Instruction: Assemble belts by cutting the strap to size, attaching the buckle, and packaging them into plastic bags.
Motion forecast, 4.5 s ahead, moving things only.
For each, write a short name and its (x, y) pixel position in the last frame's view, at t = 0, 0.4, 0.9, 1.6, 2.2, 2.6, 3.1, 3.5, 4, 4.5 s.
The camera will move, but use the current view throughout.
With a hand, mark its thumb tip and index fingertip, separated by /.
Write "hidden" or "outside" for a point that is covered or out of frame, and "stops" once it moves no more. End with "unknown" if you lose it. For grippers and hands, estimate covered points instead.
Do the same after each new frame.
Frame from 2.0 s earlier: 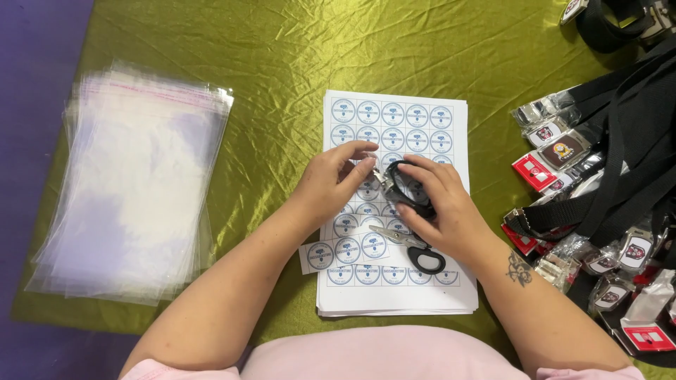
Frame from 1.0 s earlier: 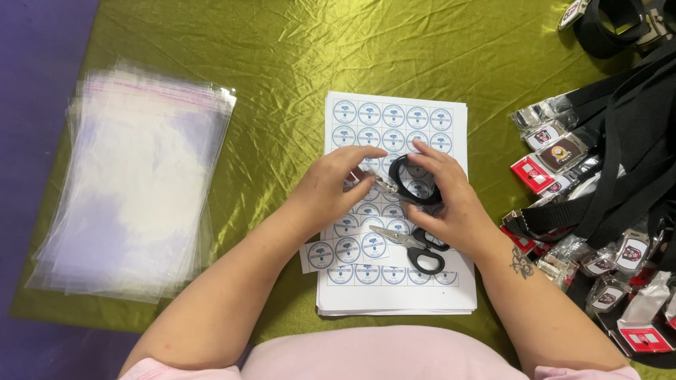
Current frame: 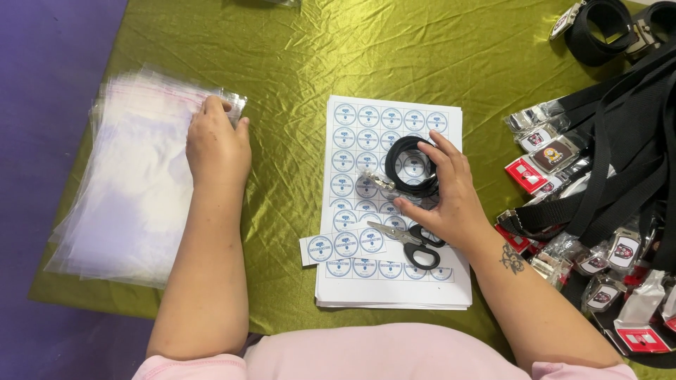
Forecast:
coiled black belt with metal buckle: (409, 168) (410, 168) (410, 166) (409, 171) (404, 181) (423, 175) (429, 168) (414, 180) (397, 186) (384, 169)
clear plastic bag: (156, 179) (206, 78) (289, 93) (311, 105) (361, 107) (350, 109) (381, 125) (351, 121) (356, 140) (349, 128)
left hand: (241, 121)/(226, 113) (263, 99)/(262, 114) (345, 157)/(345, 158) (335, 156)/(348, 151) (357, 161)/(380, 151) (374, 170)/(402, 156) (396, 202)/(354, 130) (333, 165)/(357, 135) (370, 172)/(388, 168) (356, 157)/(370, 143)
right hand: (394, 202)/(418, 144) (395, 200)/(416, 146) (401, 193)/(418, 151) (412, 186)/(411, 167) (411, 193)/(410, 176) (419, 181)/(433, 155) (432, 181)/(436, 164) (423, 194)/(425, 180) (384, 215)/(426, 162) (401, 209)/(407, 190)

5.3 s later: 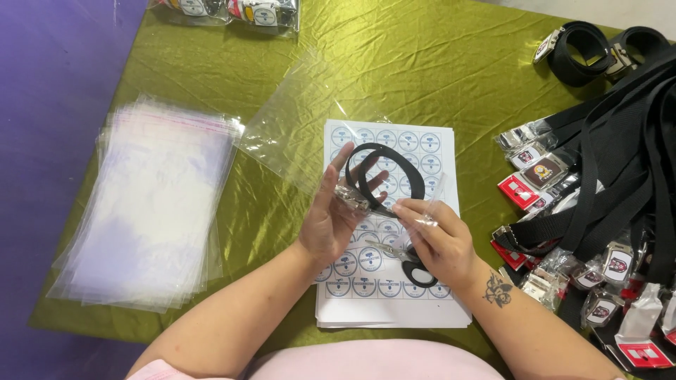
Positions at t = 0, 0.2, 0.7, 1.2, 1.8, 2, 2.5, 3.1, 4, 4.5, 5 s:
clear plastic bag: (336, 142) (349, 150) (354, 158) (370, 170) (387, 183) (371, 174) (384, 184) (386, 189) (406, 205) (403, 197) (406, 202)
left hand: (328, 166)/(354, 147) (354, 177)/(380, 159) (368, 185)/(387, 167) (399, 199)/(393, 187) (397, 204)/(407, 181) (328, 164)/(361, 148) (380, 194)/(385, 169) (344, 167)/(360, 150) (386, 206)/(380, 168) (381, 201)/(370, 156) (384, 204)/(374, 162)
right hand: (400, 219)/(394, 208) (401, 221)/(394, 206) (400, 215)/(407, 188) (403, 210)/(403, 203) (398, 221)/(402, 208) (389, 218)/(392, 198) (395, 219)/(388, 199) (391, 218)/(391, 190) (389, 227)/(391, 210) (394, 219)/(395, 214) (395, 217)/(399, 209)

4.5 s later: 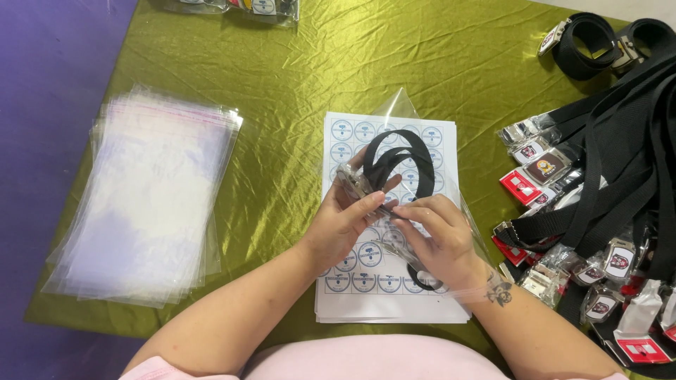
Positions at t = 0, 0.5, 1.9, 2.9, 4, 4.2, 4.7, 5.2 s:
coiled black belt with metal buckle: (395, 172) (394, 169) (344, 127) (344, 142) stops
clear plastic bag: (405, 192) (407, 198) (386, 146) stops
black-handled scissors: (414, 266) (414, 266) (414, 266) (411, 235) (405, 261) stops
paper strip of round blue logo labels: (352, 261) (352, 261) (352, 261) (351, 251) (359, 220) (362, 223) (368, 234) (369, 237)
single round blue logo label: hidden hidden hidden hidden (398, 205) (398, 209) (402, 216) (403, 218)
left hand: (383, 196)/(371, 150) (386, 200)/(375, 157) (313, 130)/(287, 115) (331, 246)/(328, 252) (365, 211)/(377, 207) (374, 218)/(381, 209) (380, 222)/(384, 206) (382, 223)/(385, 209)
right hand: (395, 215)/(396, 209) (396, 213)/(401, 205) (461, 163)/(458, 158) (428, 260)/(430, 242) (422, 290)/(402, 282) (422, 285)/(403, 279) (418, 289)/(405, 282) (419, 290)/(405, 281)

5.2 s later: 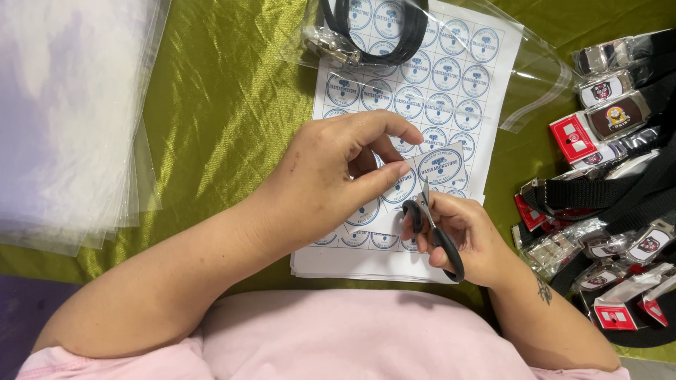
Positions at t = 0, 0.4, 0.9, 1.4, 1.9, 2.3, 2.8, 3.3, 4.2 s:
coiled black belt with metal buckle: (372, 24) (372, 24) (372, 24) (372, 24) (372, 24) (372, 24) (372, 24) (386, 11) (378, 6)
clear plastic bag: (428, 51) (428, 51) (428, 51) (428, 51) (428, 51) (428, 51) (428, 51) (447, 47) (431, 51)
black-handled scissors: (431, 224) (425, 214) (420, 212) (421, 219) (420, 218) (435, 191) (437, 180) stops
paper strip of round blue logo labels: (387, 190) (383, 187) (374, 195) (373, 213) (372, 214) (351, 209) (359, 199) (366, 191) (366, 191)
single round blue logo label: (439, 167) (436, 161) (432, 164) (434, 178) (433, 181) (428, 156) (481, 186) (519, 81) (387, 65)
left hand: (405, 168)/(416, 149) (403, 162)/(412, 143) (390, 177)/(430, 163) (394, 196)/(438, 172) (391, 200)/(438, 177) (392, 178)/(433, 146) (429, 199)/(437, 182) (324, 37)/outside (346, 76)/outside
right hand: (435, 259)/(408, 231) (422, 248)/(418, 230) (410, 242)/(423, 234) (413, 258)/(425, 239) (410, 254)/(426, 237) (445, 212)/(456, 187) (498, 190)/(491, 188) (531, 88)/(513, 86) (411, 59)/(389, 65)

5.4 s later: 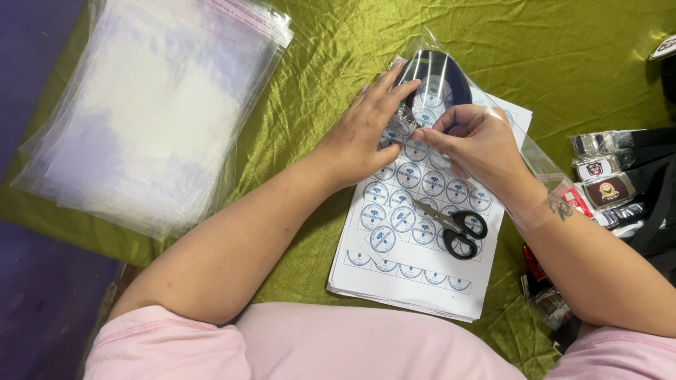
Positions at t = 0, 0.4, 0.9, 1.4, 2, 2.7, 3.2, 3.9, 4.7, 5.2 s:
coiled black belt with metal buckle: (433, 92) (436, 98) (456, 118) (457, 106) (455, 155) (441, 145) (438, 145) (436, 147) (438, 148) (424, 179)
clear plastic bag: (473, 131) (480, 128) (507, 111) (552, 74) (550, 118) (523, 108) (524, 107) (517, 91) (476, 134) (434, 177)
left hand: (401, 146)/(418, 79) (395, 141)/(416, 84) (441, 139)/(449, 99) (404, 89)/(395, 52) (419, 106)/(422, 108) (415, 105)/(411, 101) (408, 98)/(403, 95) (402, 92)/(389, 66) (404, 90)/(403, 92) (394, 74)/(399, 67)
right hand: (412, 133)/(436, 147) (514, 161)/(494, 145) (540, 145)/(532, 139) (558, 109)/(560, 107) (567, 142)/(567, 138) (528, 151)/(533, 141) (530, 149)/(554, 144) (526, 152)/(553, 149) (533, 151)/(531, 147) (527, 157)/(523, 153)

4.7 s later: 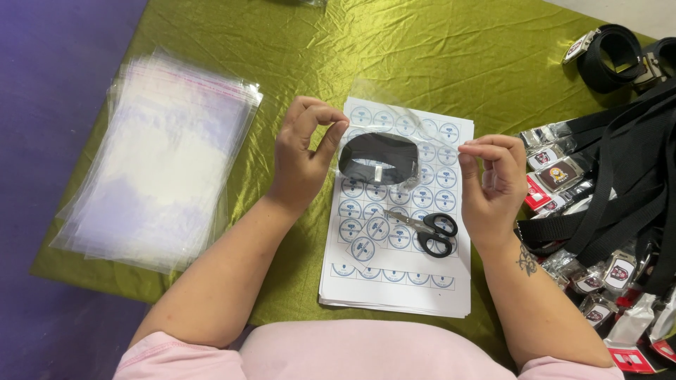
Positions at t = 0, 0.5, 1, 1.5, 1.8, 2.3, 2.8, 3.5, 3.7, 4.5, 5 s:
coiled black belt with metal buckle: (378, 159) (377, 188) (384, 131) (401, 158) (412, 144) (391, 109) outside outside outside outside hidden
clear plastic bag: (401, 142) (383, 184) (388, 145) (404, 161) (412, 146) (394, 104) outside outside outside outside hidden
left hand: (343, 121)/(344, 122) (335, 111)/(342, 105) (343, 119)/(373, 118) (377, 153)/(374, 133) (380, 153)/(374, 140) (365, 119)/(357, 102) outside outside outside outside (397, 78)/(405, 45)
right hand: (465, 150)/(463, 147) (466, 157)/(463, 154) (466, 147)/(450, 149) (427, 166)/(428, 148) (433, 160)/(436, 143) (438, 147)/(439, 129) (427, 162)/(421, 146) (423, 190)/(418, 171) (424, 191)/(418, 172) (422, 188)/(415, 171) (392, 176)/(392, 152)

